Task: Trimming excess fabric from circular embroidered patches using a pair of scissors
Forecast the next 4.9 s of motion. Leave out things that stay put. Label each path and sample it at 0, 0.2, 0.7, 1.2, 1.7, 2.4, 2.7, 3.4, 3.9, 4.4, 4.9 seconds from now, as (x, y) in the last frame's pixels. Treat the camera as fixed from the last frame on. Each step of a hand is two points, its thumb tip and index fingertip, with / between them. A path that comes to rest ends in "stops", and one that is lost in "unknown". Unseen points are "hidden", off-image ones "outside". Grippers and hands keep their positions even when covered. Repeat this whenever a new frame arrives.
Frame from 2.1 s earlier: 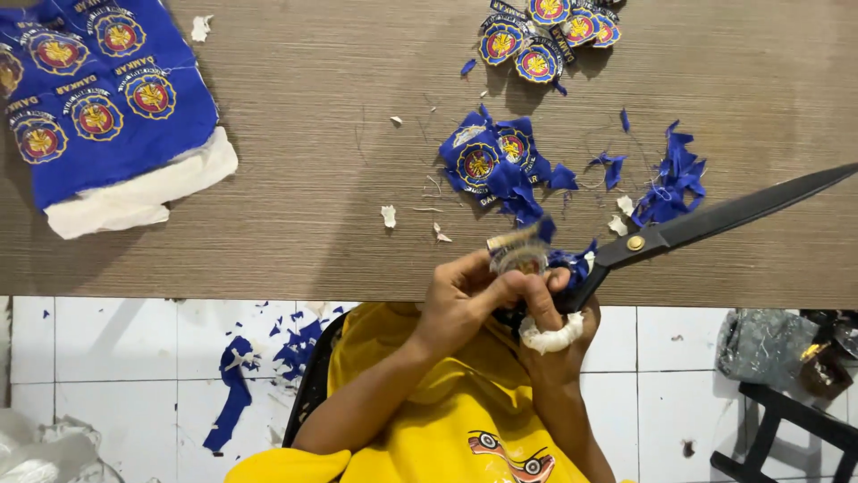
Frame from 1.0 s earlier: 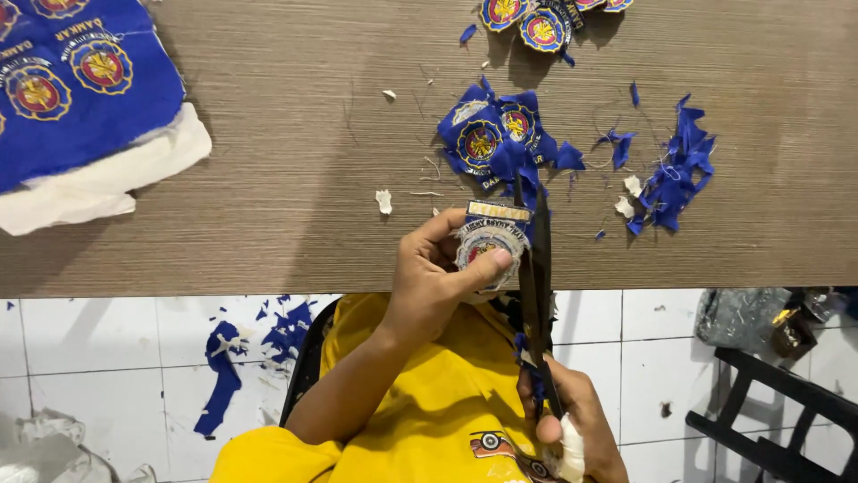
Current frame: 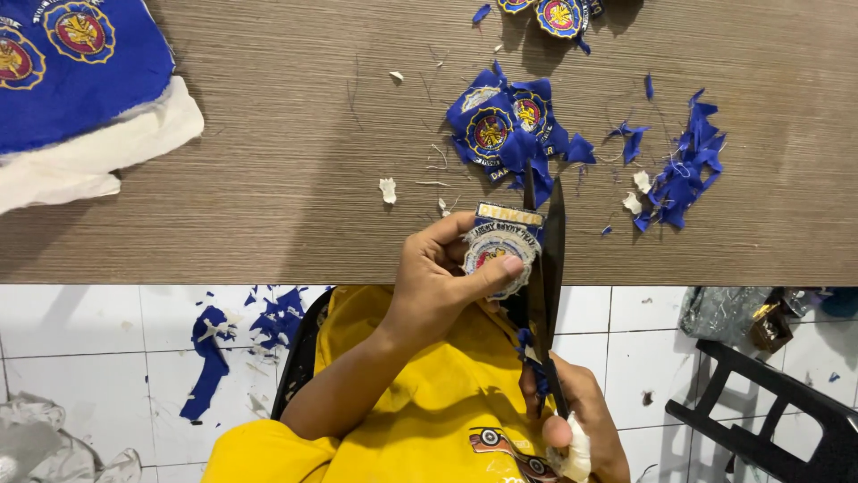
round embroidered patch with name tab: (504, 251) (504, 250) (499, 246) (494, 240) (490, 239) (488, 235) (487, 234) (482, 226) (496, 265) (503, 275) (505, 280)
left hand: (519, 263)/(508, 231) (520, 263)/(513, 230) (515, 258)/(508, 228) (507, 254)/(505, 224) (505, 258)/(489, 209) (499, 255)/(498, 199) (497, 248)/(500, 183) (501, 222)/(497, 175) (511, 233)/(510, 225) (516, 237)/(511, 233) (517, 241)/(514, 236)
right hand: (584, 433)/(533, 398) (587, 424)/(535, 399) (577, 424)/(534, 396) (573, 422)/(543, 396) (569, 418)/(546, 395) (573, 409)/(553, 395) (564, 410)/(551, 394) (556, 413)/(537, 389) (565, 420)/(528, 392) (561, 411)/(528, 386) (558, 410)/(525, 387)

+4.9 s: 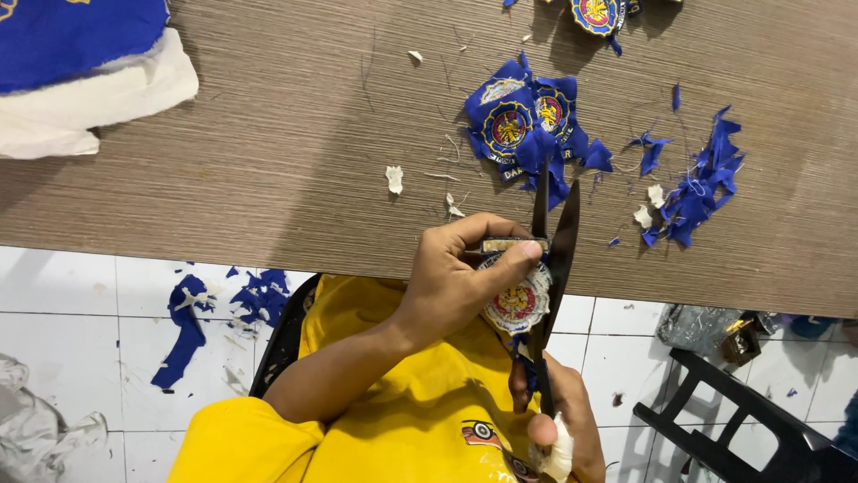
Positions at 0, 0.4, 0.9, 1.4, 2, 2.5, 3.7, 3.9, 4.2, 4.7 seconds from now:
large black scissors: (546, 311) (545, 309) (547, 305) (558, 305) (562, 304) (551, 347) (549, 306) (550, 306) (550, 305) (568, 309)
round embroidered patch with name tab: (516, 288) (514, 288) (512, 288) (517, 280) (511, 241) (497, 221) (501, 230) stops
left hand: (534, 249)/(529, 243) (533, 247)/(529, 244) (531, 250)/(528, 244) (529, 243)/(537, 233) (533, 269)/(510, 197) (525, 245)/(507, 207) (531, 261)/(488, 199) (532, 268)/(494, 204) (524, 268)/(494, 203) (516, 242)/(499, 208)
right hand: (561, 430)/(520, 396) (553, 423)/(521, 394) (547, 417)/(524, 392) (563, 419)/(528, 392) (572, 415)/(535, 391) (585, 438)/(540, 412) (565, 425)/(541, 390) (572, 428)/(547, 394) (570, 426)/(548, 396) (597, 420)/(542, 389)

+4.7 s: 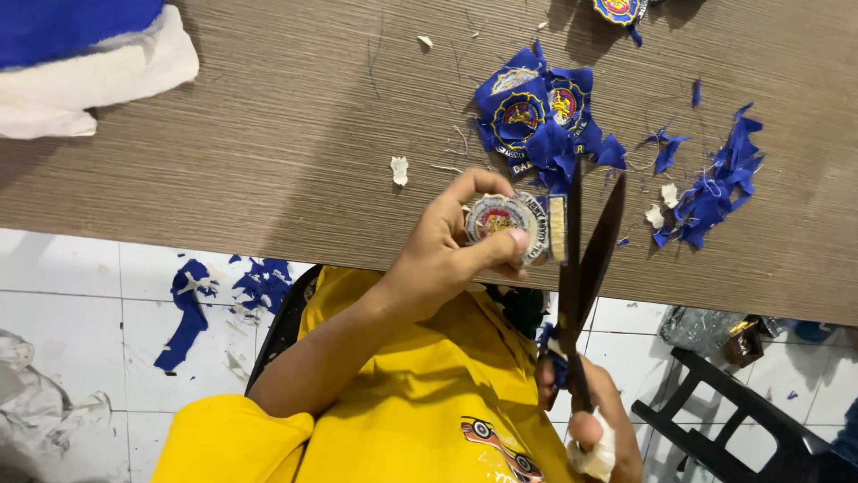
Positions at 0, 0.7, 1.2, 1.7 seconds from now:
large black scissors: (574, 309) (726, 235) (724, 244) (697, 236)
round embroidered patch with name tab: (511, 225) (552, 272) (581, 273) (559, 290)
left hand: (524, 239)/(506, 203) (575, 324)/(590, 284) (563, 297)/(583, 291) (545, 281)/(547, 276)
right hand: (599, 425)/(543, 389) (582, 298)/(608, 307) (560, 299)/(585, 296) (568, 312)/(584, 303)

